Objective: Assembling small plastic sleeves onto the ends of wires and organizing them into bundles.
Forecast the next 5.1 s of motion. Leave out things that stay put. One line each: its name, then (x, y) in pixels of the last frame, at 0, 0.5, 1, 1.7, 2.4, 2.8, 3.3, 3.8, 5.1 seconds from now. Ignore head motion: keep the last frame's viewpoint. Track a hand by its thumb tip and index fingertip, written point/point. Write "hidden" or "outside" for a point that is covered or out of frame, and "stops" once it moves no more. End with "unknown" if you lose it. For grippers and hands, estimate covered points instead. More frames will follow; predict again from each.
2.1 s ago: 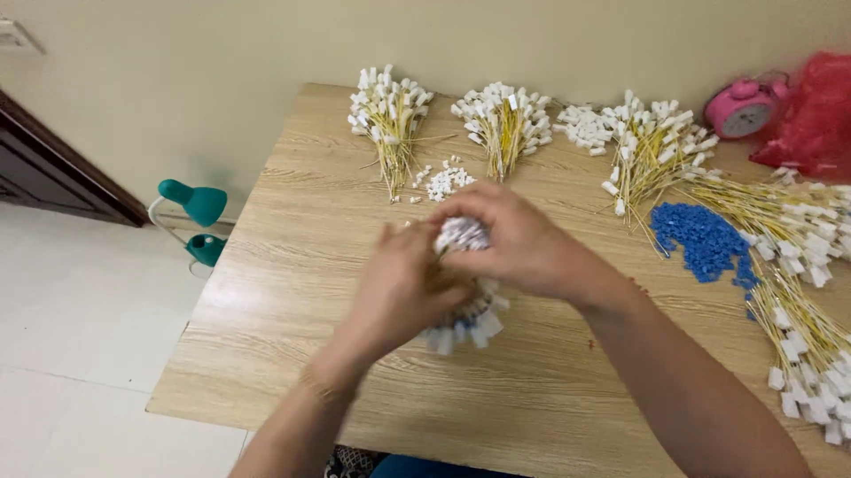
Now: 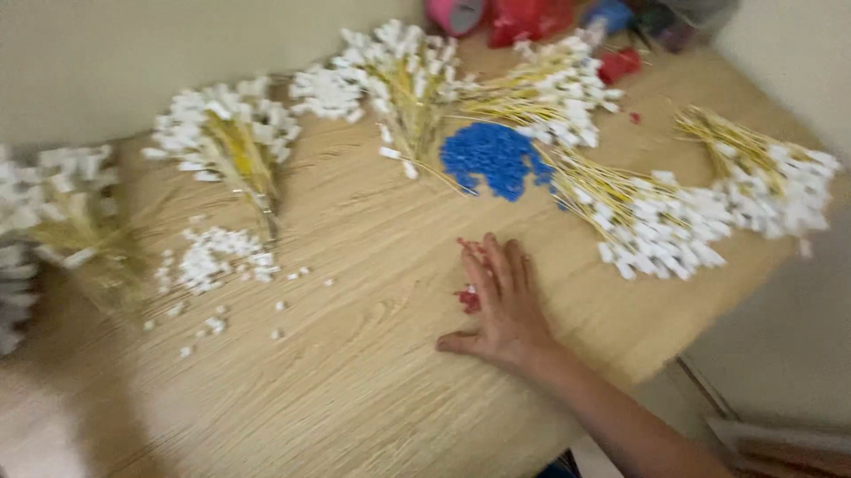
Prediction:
loose bundle of yellow wires with white connectors: (73, 219) (73, 219) (73, 219) (81, 214) (86, 204) (81, 189) (23, 99) (138, 43) (306, 403)
pile of small white plastic pieces: (217, 259) (217, 259) (217, 259) (217, 259) (217, 259) (217, 259) (217, 259) (206, 259) (197, 255)
pile of small red plastic pieces: (469, 281) hidden hidden hidden hidden hidden hidden (481, 267) (481, 267)
right hand: (440, 347)/(468, 250) (436, 276)/(431, 254) (445, 254)/(442, 238) (136, 244)/(44, 259) (103, 242)/(101, 245) (67, 221)/(73, 218) outside (112, 50)/(124, 37) (323, 442)/(305, 434)

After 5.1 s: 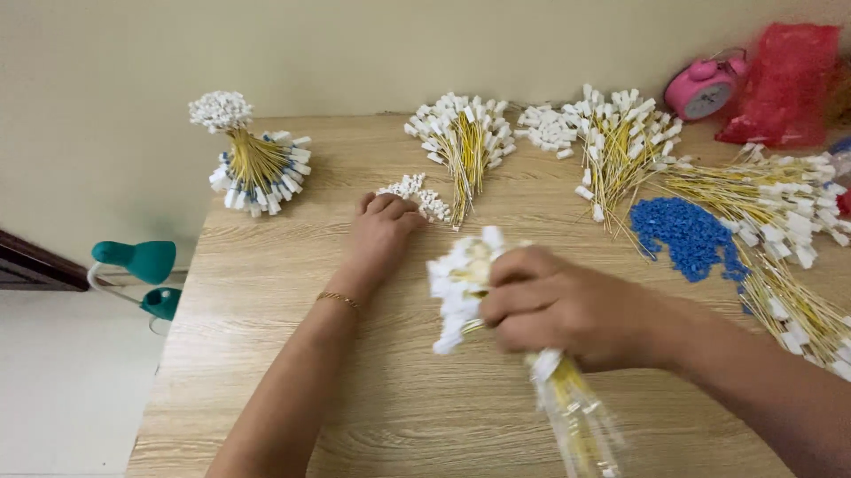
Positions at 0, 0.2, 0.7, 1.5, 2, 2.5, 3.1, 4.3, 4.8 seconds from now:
loose bundle of yellow wires with white connectors: (512, 325) (450, 303) (432, 314) (474, 305) stops
pile of small white plastic pieces: (418, 198) (407, 194) (386, 190) stops
pile of small red plastic pieces: (641, 307) (641, 307) (641, 307) (641, 307) (638, 295) (628, 287) hidden (699, 311) (681, 289)
loose bundle of yellow wires with white connectors: (621, 146) (621, 146) (621, 146) (621, 146) (621, 146) (621, 146) (621, 146) (614, 125) (623, 116)
left hand: (413, 227)/(420, 224) (391, 242)/(399, 214) (367, 284)/(394, 267) (446, 308)/(432, 267) (605, 317)/(592, 307) (567, 273)/(557, 270) (540, 259)/(532, 257) (581, 207)/(597, 165) (610, 215)/(618, 155)
right hand: (520, 359)/(511, 345) (480, 360)/(488, 349) (496, 346)/(464, 358) (682, 299)/(685, 285) (631, 314)/(662, 281) (645, 298)/(647, 283) (589, 278)/(587, 263) (681, 339)/(736, 301) (634, 312)/(696, 270)

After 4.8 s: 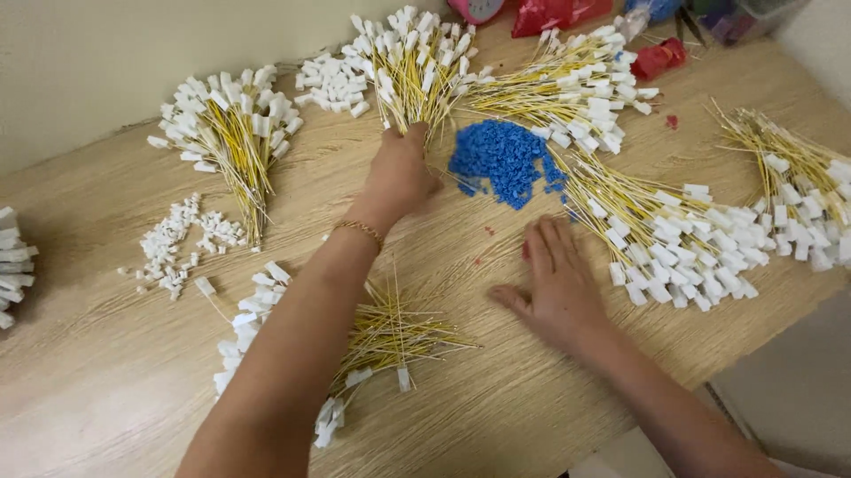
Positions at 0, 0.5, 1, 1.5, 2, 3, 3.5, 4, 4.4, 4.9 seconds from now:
pile of small red plastic pieces: (528, 248) hidden hidden hidden (337, 154) stops
loose bundle of yellow wires with white connectors: (419, 73) (428, 76) (395, 66) (437, 76) (432, 75) (425, 64) (421, 97) stops
pile of small blue plastic pieces: (503, 159) (503, 159) (503, 159) (503, 159) (503, 159) (490, 180) (511, 204) (522, 253) stops
single yellow wire with white connector: (400, 352) (400, 352) (400, 352) (400, 352) (400, 352) (400, 352) (400, 352) (382, 344) (381, 379) (360, 391)
left hand: (441, 191)/(426, 122) (480, 162)/(473, 141) (402, 131)/(384, 100) (373, 170)/(370, 157) (451, 171)/(472, 125) (439, 120)/(441, 113) (400, 156)/(405, 127) (401, 410)/(370, 403) (365, 420)/(347, 407) (349, 450)/(351, 409)
right hand: (490, 290)/(537, 223) (414, 255)/(400, 224) (293, 155)/(295, 150) (385, 106)/(382, 128) (572, 264)/(576, 264) (479, 147)/(478, 135) (507, 209)/(505, 201) (482, 287)/(474, 282) (431, 390)/(417, 378) (398, 416)/(383, 407)

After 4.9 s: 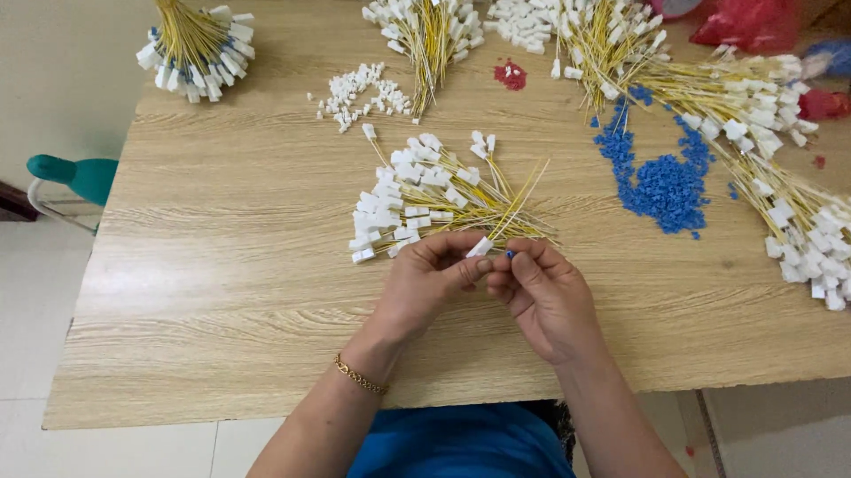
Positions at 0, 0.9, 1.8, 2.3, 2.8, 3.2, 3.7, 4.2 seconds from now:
loose bundle of yellow wires with white connectors: (436, 197) (436, 197) (436, 197) (432, 206) (447, 193) (473, 143) stops
single yellow wire with white connector: (496, 231) (491, 238) (485, 236) (293, 256) (307, 255) stops
single yellow wire with white connector: (376, 145) (376, 145) (376, 145) (376, 145) (376, 145) (375, 140) (373, 148) (358, 52)
left hand: (482, 261)/(487, 239) (481, 268)/(480, 246) (471, 259)/(474, 243) (274, 265)/(279, 255) (298, 188)/(312, 163) (365, 146)/(375, 139) (367, 146)/(364, 142) (366, 71)/(359, 44)
right hand: (524, 257)/(513, 247) (497, 257)/(499, 248) (490, 258)/(483, 246) (444, 247)/(432, 211) (491, 221)/(482, 185) (694, 205)/(696, 195) (694, 222)/(708, 226) (634, 221)/(630, 211)

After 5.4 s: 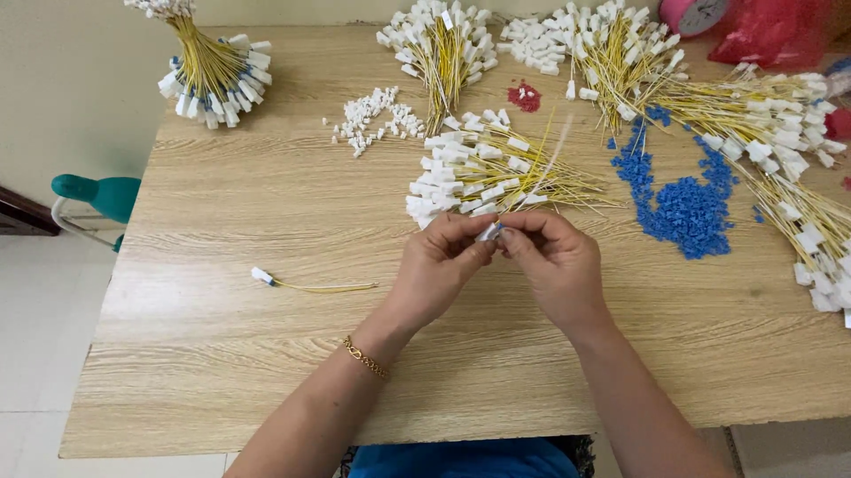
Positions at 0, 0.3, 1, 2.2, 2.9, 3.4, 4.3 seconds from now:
single yellow wire with white connector: (509, 212) (511, 212) (481, 224) (322, 271) stops
left hand: (491, 244)/(498, 222) (493, 246)/(499, 222) (463, 232)/(471, 215) (500, 235)/(491, 225) (484, 227)/(486, 216) (493, 247)/(502, 227) (477, 240)/(486, 223)
right hand: (508, 235)/(502, 222) (509, 232)/(504, 222) (496, 243)/(486, 232) (690, 238)/(701, 238) (550, 223)/(547, 217) (504, 225)/(505, 219) (489, 245)/(490, 221)

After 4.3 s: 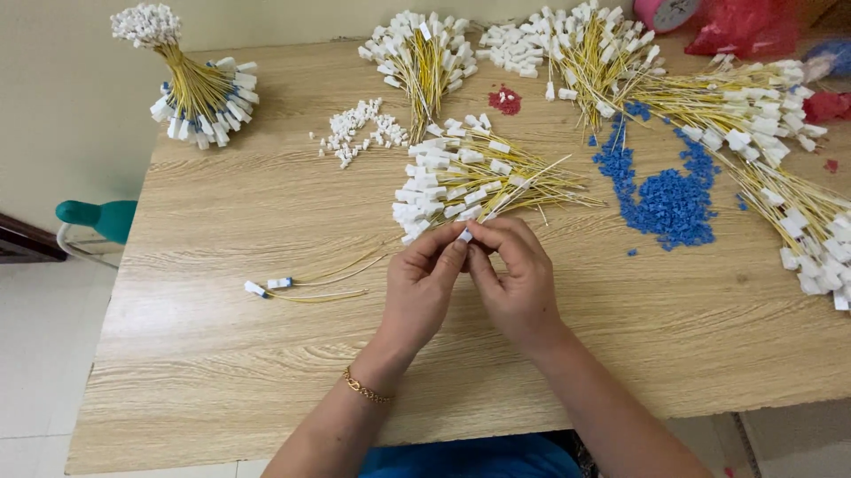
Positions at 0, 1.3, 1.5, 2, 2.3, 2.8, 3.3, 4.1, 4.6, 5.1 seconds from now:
single yellow wire with white connector: (485, 219) (301, 259) stops
single yellow wire with white connector: hidden (526, 185) (541, 176) (500, 216) (500, 219) (496, 220) (335, 249) (323, 264) stops
single yellow wire with white connector: hidden hidden hidden hidden hidden hidden hidden (445, 196) (439, 178) (443, 194)
left hand: (460, 244)/(469, 227) (512, 192)/(507, 178) (522, 180)/(519, 166) (476, 243)/(493, 260) (488, 259)/(483, 265) (478, 252)/(475, 262) (309, 267)/(303, 256) (465, 224)/(470, 216) (423, 197)/(429, 188) (441, 219)/(454, 212)
right hand: (470, 249)/(469, 225) (609, 252)/(607, 239) (573, 237)/(570, 225) (499, 236)/(493, 227) (503, 242)/(495, 232) (488, 253)/(481, 236) (618, 212)/(632, 203) (651, 206)/(653, 205) (616, 207)/(623, 201) (625, 204)/(638, 200)

